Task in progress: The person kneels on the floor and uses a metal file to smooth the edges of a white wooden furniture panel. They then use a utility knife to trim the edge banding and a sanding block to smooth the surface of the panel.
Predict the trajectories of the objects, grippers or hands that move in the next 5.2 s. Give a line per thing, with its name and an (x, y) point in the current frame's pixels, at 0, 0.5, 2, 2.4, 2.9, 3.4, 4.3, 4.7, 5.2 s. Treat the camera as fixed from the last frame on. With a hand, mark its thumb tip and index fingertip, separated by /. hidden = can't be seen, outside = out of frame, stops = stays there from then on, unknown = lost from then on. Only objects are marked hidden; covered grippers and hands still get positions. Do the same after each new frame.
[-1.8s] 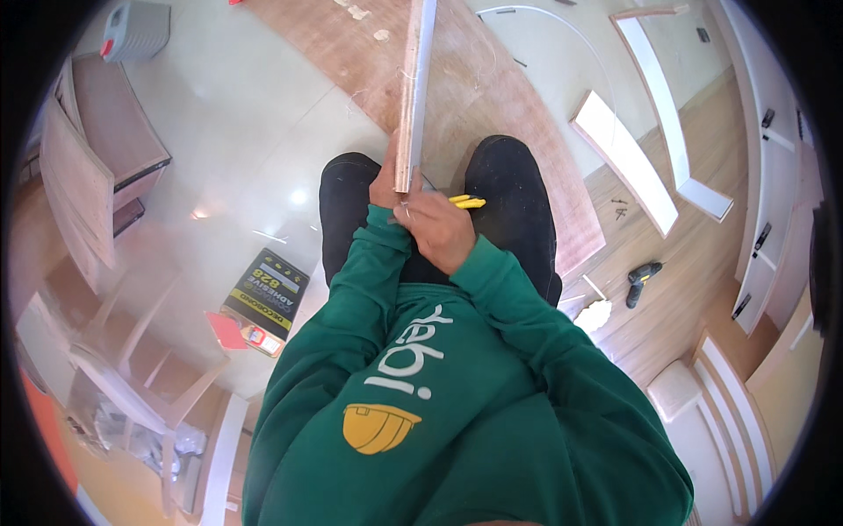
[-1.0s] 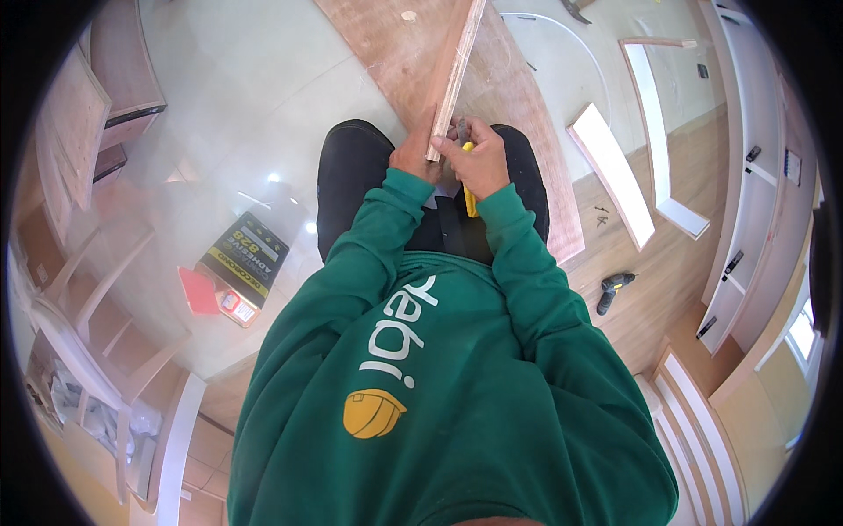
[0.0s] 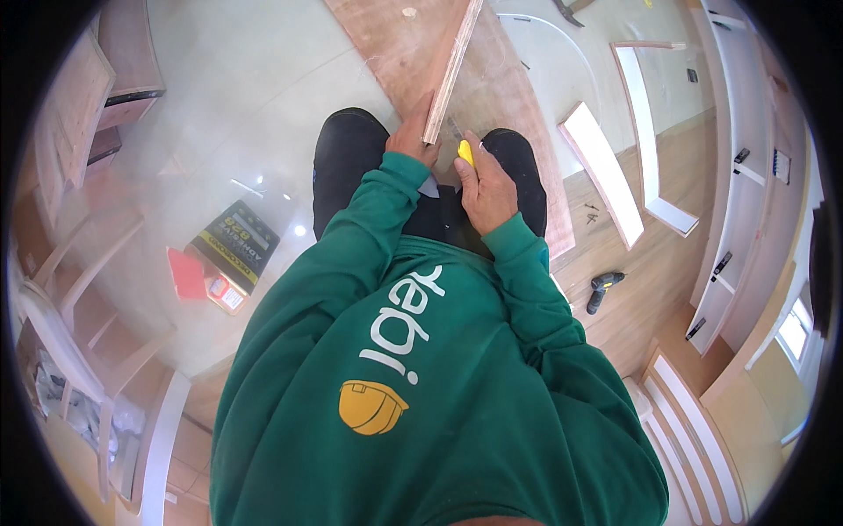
white laminated plywood panel: (448, 66) (445, 73) (460, 78) (453, 79) (461, 76) (459, 65) stops
yellow utility knife: (466, 154) (450, 155) (463, 150) (453, 134) (477, 113) (465, 143) (465, 112) (475, 87) (473, 119)
right hand: (459, 163)/(470, 135) (450, 166)/(451, 139) (459, 159)/(463, 136) (452, 146)/(457, 122) (469, 127)/(475, 105) (463, 150)/(467, 127) (462, 124)/(466, 102) (470, 101)/(475, 82) (470, 122)/(476, 103)

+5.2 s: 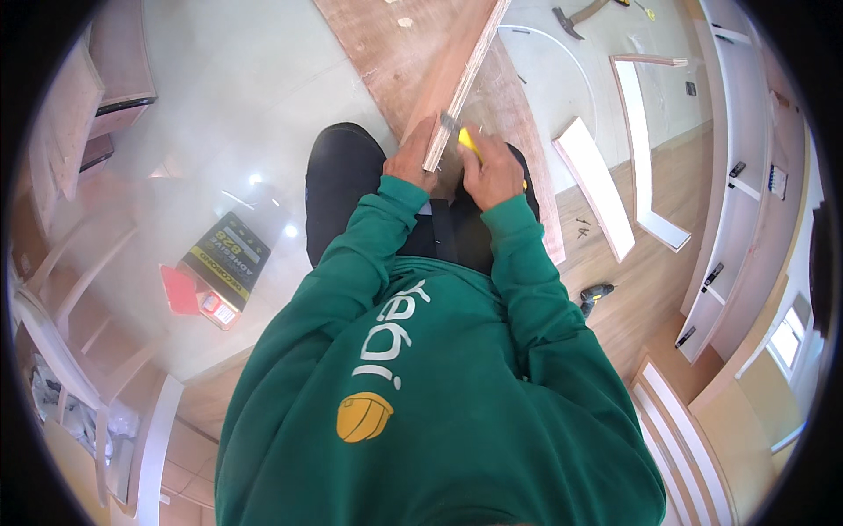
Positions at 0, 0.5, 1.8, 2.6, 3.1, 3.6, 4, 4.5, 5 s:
white laminated plywood panel: (461, 76) (453, 84) (457, 64) (447, 77) (447, 73) (439, 75) (438, 73) (438, 79) (441, 43)
yellow utility knife: (468, 139) (483, 87) (518, 58) (503, 18) (501, 26) hidden hidden hidden (541, 180)
left hand: (430, 162)/(431, 117) (428, 160)/(426, 116) (423, 159)/(420, 116) (420, 158)/(415, 115) (418, 155)/(413, 112) (415, 154)/(410, 114) (419, 157)/(408, 116) (412, 154)/(404, 111) (390, 128)/(379, 104)
right hand: (464, 143)/(472, 122) (473, 99)/(479, 77) (511, 25)/(513, 18) (488, 12)/(492, 9) (485, 18)/(487, 19) (444, 106)/(443, 100) (447, 88)/(446, 81) (469, 34)/(465, 28) (570, 174)/(566, 170)

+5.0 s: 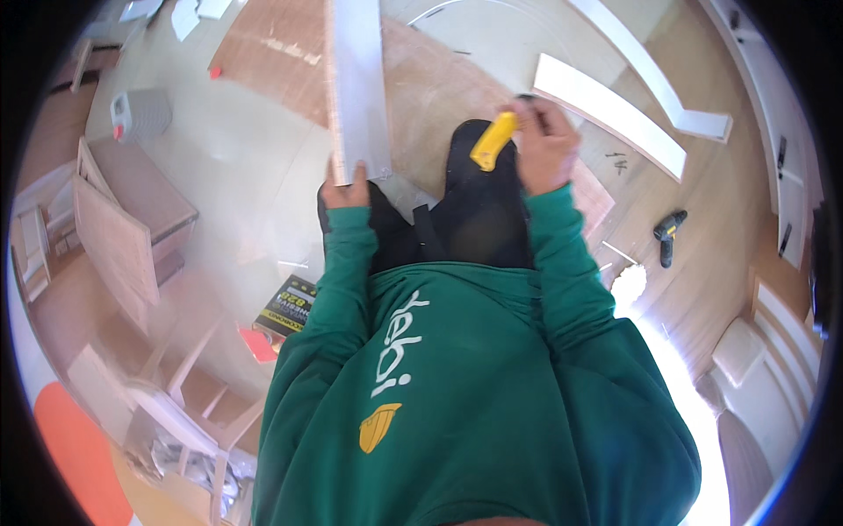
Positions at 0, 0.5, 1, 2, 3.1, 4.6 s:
white laminated plywood panel: (357, 76) (344, 97) (332, 154) (306, 152) (304, 145) (312, 140)
yellow utility knife: (494, 139) (567, 196) (567, 196) (567, 196) (567, 196) hidden
metal file with red handle: hidden (490, 147) (484, 150) (425, 146) (297, 255) (297, 259)
left hand: (360, 165)/(343, 150) (289, 199)/(276, 187) (304, 254)/(277, 245) (274, 235)/(247, 224) (286, 216)/(276, 209) (302, 213)/(290, 205)
right hand: (518, 117)/(514, 115) (586, 216)/(584, 212) (500, 180)/(501, 177) (441, 183)/(433, 145) (343, 265)/(305, 257) (347, 274)/(309, 264)

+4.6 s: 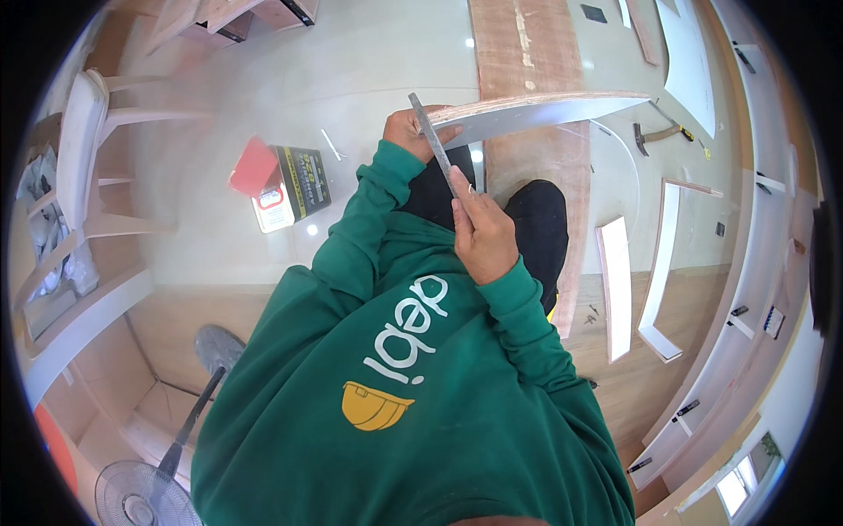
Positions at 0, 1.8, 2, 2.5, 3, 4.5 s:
white laminated plywood panel: (533, 113) (570, 108) (572, 102) (555, 91) (560, 100) (572, 105)
metal file with red handle: (439, 153) (586, 189) (517, 134) (478, 133) (483, 122) (512, 145)
left hand: (459, 131)/(450, 114) (492, 116)/(486, 99) (493, 119)/(491, 104) (489, 122)/(485, 108) (488, 134)/(488, 118) (481, 131)/(479, 118)
right hand: (457, 206)/(457, 168) (574, 208)/(590, 187) (522, 172)/(529, 144) (494, 178)/(490, 147) (500, 160)/(496, 132) (514, 177)/(521, 153)

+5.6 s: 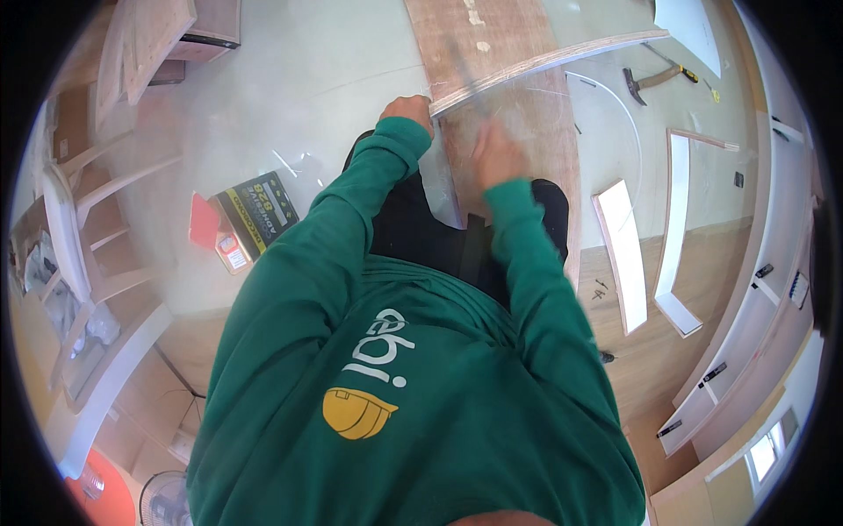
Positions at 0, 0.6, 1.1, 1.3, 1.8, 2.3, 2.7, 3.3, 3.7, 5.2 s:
white laminated plywood panel: (543, 63) (540, 56) (532, 57) (549, 60) (541, 59) (541, 66) (546, 66) (519, 72) (499, 68) (497, 68)
metal file with red handle: (474, 95) (456, 134) (461, 129) (506, 79) (450, 127) (459, 132) (458, 132) (540, 93) (475, 112) (568, 55)
left hand: (425, 123)/(421, 111) (422, 122)/(422, 112) (427, 130)/(422, 120) (431, 130)/(429, 116) (423, 125)/(425, 118) (424, 131)/(423, 119) (424, 131)/(425, 122) (414, 103)/(415, 85) (451, 89)/(436, 78) (456, 92)/(444, 82)
right hand: (483, 129)/(491, 119) (477, 153)/(481, 140) (484, 151)/(489, 142) (502, 122)/(507, 117) (472, 147)/(478, 137) (481, 152)/(488, 142) (475, 163)/(484, 150) (535, 121)/(539, 128) (492, 149)/(498, 140) (556, 93)/(558, 98)

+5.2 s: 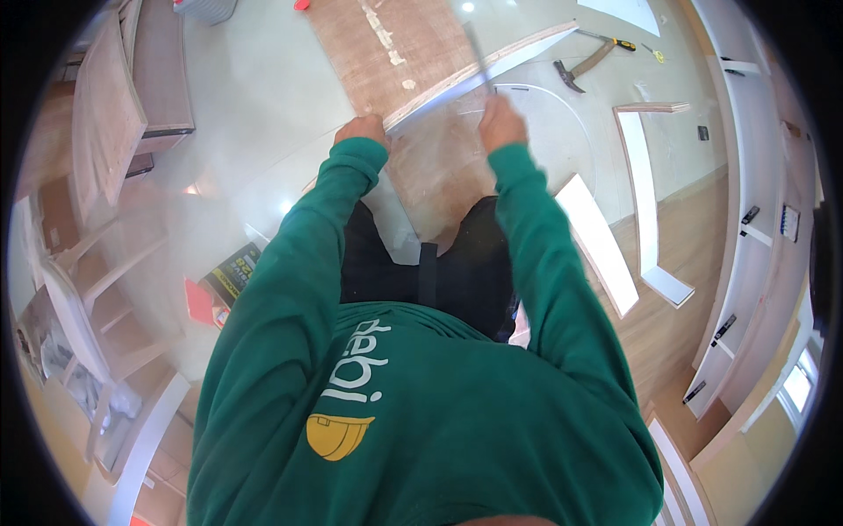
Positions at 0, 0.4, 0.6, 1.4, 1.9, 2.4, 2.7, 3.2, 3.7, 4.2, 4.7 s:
white laminated plywood panel: (421, 105) (417, 109) (406, 119) (415, 118) (415, 109) (417, 108) (424, 117) (422, 112) (413, 106) (417, 139) (390, 121)
metal file with red handle: (483, 72) (507, 66) (435, 149) (431, 146) (542, 176) (507, 215) stops
dark sanding block: hidden hidden hidden outside outside outside outside outside outside (568, 39) (499, 93)
left hand: (388, 140)/(376, 132) (390, 143)/(376, 135) (384, 146)/(371, 139) (413, 130)/(393, 123) (408, 122)/(397, 104) (411, 136)/(437, 108) (414, 145)/(440, 121) (413, 145)/(434, 125) (409, 132)/(416, 109) (280, 195)/(281, 174) (271, 189)/(262, 180)
right hand: (481, 114)/(486, 117) (502, 99)/(505, 105) (453, 175)/(458, 167) (456, 174)/(462, 171) (535, 195)/(535, 196) (546, 116)/(550, 90) (533, 130)/(534, 107) (510, 8)/outside outside (574, 66)/(573, 54) (502, 103)/(502, 73)

